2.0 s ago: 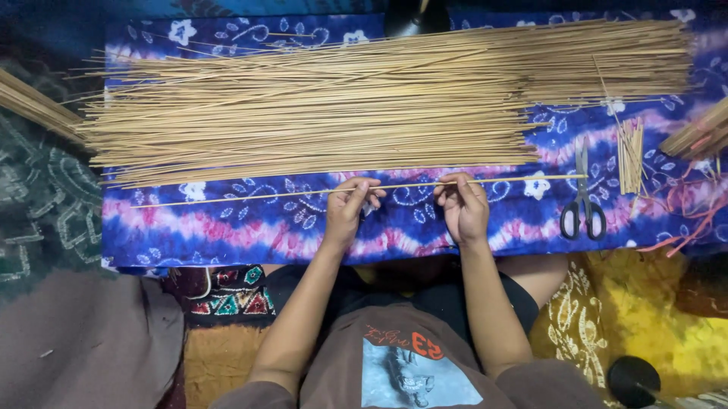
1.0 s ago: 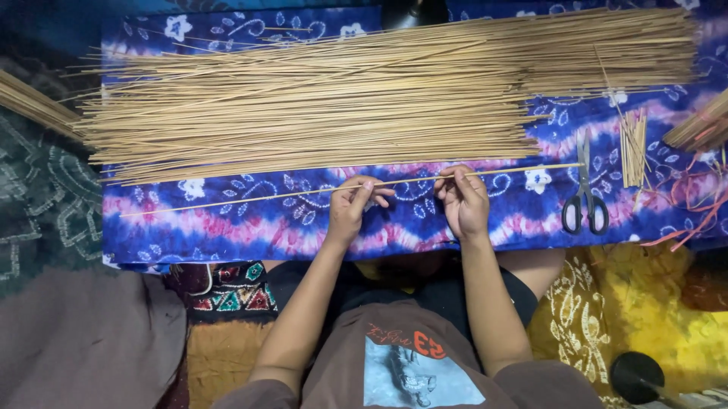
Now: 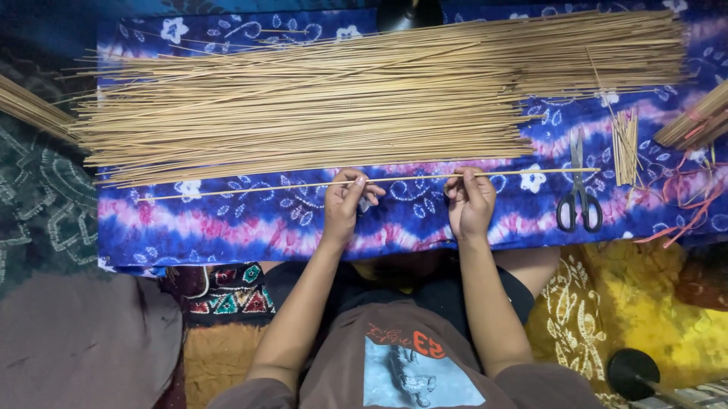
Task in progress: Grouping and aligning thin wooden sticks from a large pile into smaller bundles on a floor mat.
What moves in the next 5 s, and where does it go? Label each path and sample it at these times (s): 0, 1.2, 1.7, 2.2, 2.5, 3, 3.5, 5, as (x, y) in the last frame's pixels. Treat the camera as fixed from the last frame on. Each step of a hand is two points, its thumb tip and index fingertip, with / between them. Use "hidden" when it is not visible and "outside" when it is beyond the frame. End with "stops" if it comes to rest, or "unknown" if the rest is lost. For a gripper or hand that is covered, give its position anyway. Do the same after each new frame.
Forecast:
long thin wooden stick: (369, 181) (357, 183) (354, 185) (333, 180) (314, 186) (310, 187) (290, 194) (293, 189)
right hand: (469, 172)/(457, 172) (457, 176)/(446, 174) (455, 175)/(446, 175) (476, 172)/(464, 170) (467, 172)/(456, 171) (471, 171)/(462, 169) (457, 172)/(448, 172) (444, 184)/(432, 179)

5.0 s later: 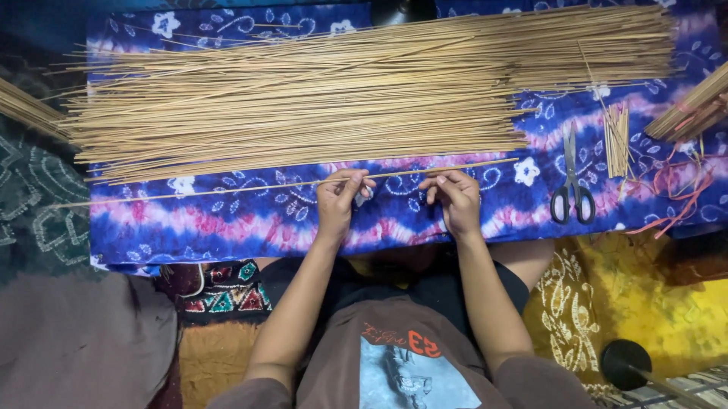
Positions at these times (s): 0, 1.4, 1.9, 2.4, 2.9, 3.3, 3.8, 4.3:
long thin wooden stick: (288, 185) (319, 206) (311, 210) (314, 201) (319, 194) (314, 190) stops
left hand: (359, 174)/(368, 173) (335, 206)/(339, 203) (333, 207)/(337, 207) (350, 197)/(348, 201) (349, 194)/(349, 198) (347, 155)/(349, 148) (351, 145)/(350, 147) (358, 143)/(355, 142)
right hand: (440, 179)/(428, 175) (454, 194)/(452, 183) (462, 200)/(464, 195) (447, 196)/(446, 195) (443, 189)/(442, 189) (430, 156)/(430, 147) (425, 138)/(427, 137) (425, 137)/(427, 135)

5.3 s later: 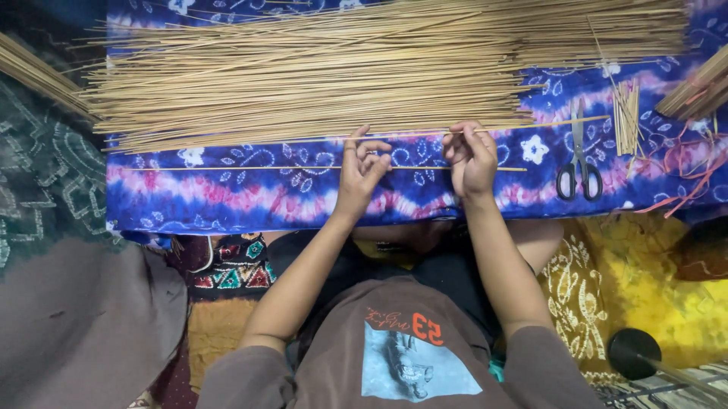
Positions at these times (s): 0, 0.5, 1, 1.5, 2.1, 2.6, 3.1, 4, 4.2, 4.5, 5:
long thin wooden stick: (381, 135) (362, 157) (363, 156) (352, 161) (354, 156) (359, 154) (357, 158) (356, 149) (358, 150) (357, 150) (366, 154)
left hand: (382, 153)/(370, 130) (379, 150)/(384, 148) (382, 152)/(387, 150) (388, 154)/(392, 156) (376, 147)/(388, 151) (385, 154)/(387, 154) (362, 143)/(385, 153) (362, 190)/(361, 183) (361, 192)/(359, 189) (362, 196)/(357, 196) (366, 156)/(363, 140)
right hand: (471, 127)/(456, 128) (450, 145)/(438, 144) (447, 149)/(437, 149) (447, 148)/(436, 152) (446, 148)/(435, 150) (443, 150)/(433, 152) (442, 152)/(432, 153) (458, 145)/(448, 145) stops

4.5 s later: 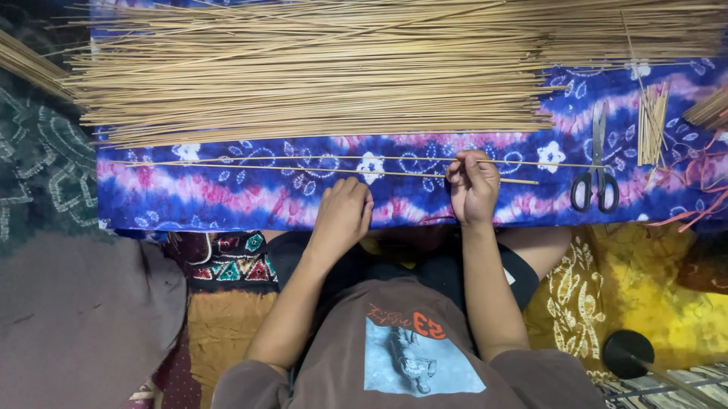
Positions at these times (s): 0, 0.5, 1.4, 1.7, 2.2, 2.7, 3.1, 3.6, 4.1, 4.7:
long thin wooden stick: (366, 157) (378, 164) (378, 159) (376, 165) (371, 166) (375, 164) (377, 167) (382, 161) (383, 162) (379, 153)
left hand: (372, 208)/(367, 207) (378, 168)/(375, 149) (402, 154)/(414, 155) (413, 163)/(420, 165) (410, 161)/(418, 163) (399, 157)/(413, 160) (397, 157)/(413, 163) (396, 157)/(409, 156) (399, 159)/(411, 159) (370, 146)/(383, 146)
right hand: (472, 156)/(462, 156) (471, 156)/(459, 158) (468, 158)/(453, 157) (458, 161)/(443, 163) (456, 160)/(442, 161) (471, 157)/(454, 156) (468, 160)/(453, 157) (470, 160)/(454, 155) (462, 159)/(449, 158) (478, 156)/(464, 157)

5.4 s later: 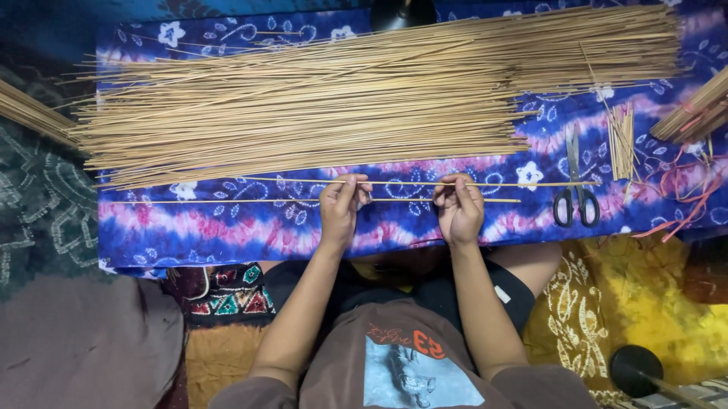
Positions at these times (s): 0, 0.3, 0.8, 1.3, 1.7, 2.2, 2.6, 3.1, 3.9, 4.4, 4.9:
left hand: (354, 178)/(367, 177) (357, 178)/(368, 178) (361, 180)/(370, 178) (363, 180)/(373, 180) (363, 179)/(372, 181) (361, 180)/(369, 178) (364, 181)/(372, 180) (364, 180)/(371, 178) (365, 181)/(372, 181) (367, 181)/(373, 184) (374, 185)/(378, 186)
right hand: (461, 179)/(444, 179) (462, 179)/(446, 179) (457, 179)/(447, 178) (457, 179)/(447, 178) (456, 179)/(446, 185) (469, 178)/(460, 174) (458, 180)/(449, 179) (461, 178)/(451, 178) (460, 179)/(448, 181) (455, 181)/(443, 182) (447, 181)/(435, 183)

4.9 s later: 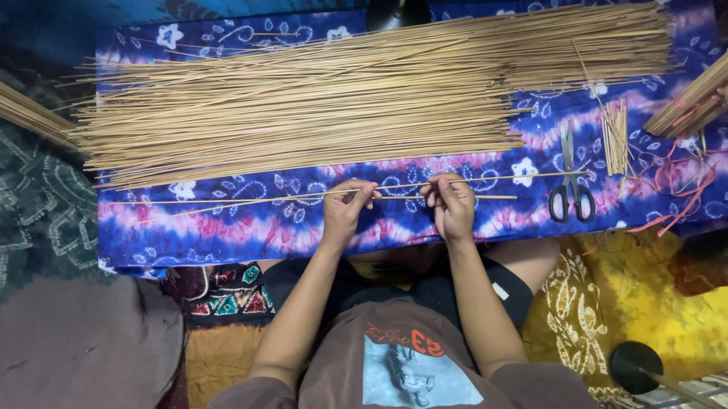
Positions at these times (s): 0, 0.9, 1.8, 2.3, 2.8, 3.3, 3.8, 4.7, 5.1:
long thin wooden stick: (369, 189) (396, 181) (381, 183) (341, 189) (317, 189) (286, 200) (286, 194) (279, 198) (283, 203)
left hand: (371, 183)/(375, 184) (356, 180)/(369, 177) (358, 179)/(369, 177) (368, 183)/(376, 181) (365, 181)/(376, 181) (378, 188)/(383, 185) (371, 184)/(378, 182) (377, 188)/(380, 183) (377, 189)/(380, 185)
right hand: (444, 179)/(433, 180) (460, 175)/(447, 176) (456, 177)/(438, 177) (440, 180)/(430, 179) (454, 178)/(439, 179) (450, 178)/(439, 179) (456, 178)/(443, 179) (446, 180)/(435, 181) (454, 177)/(443, 178)

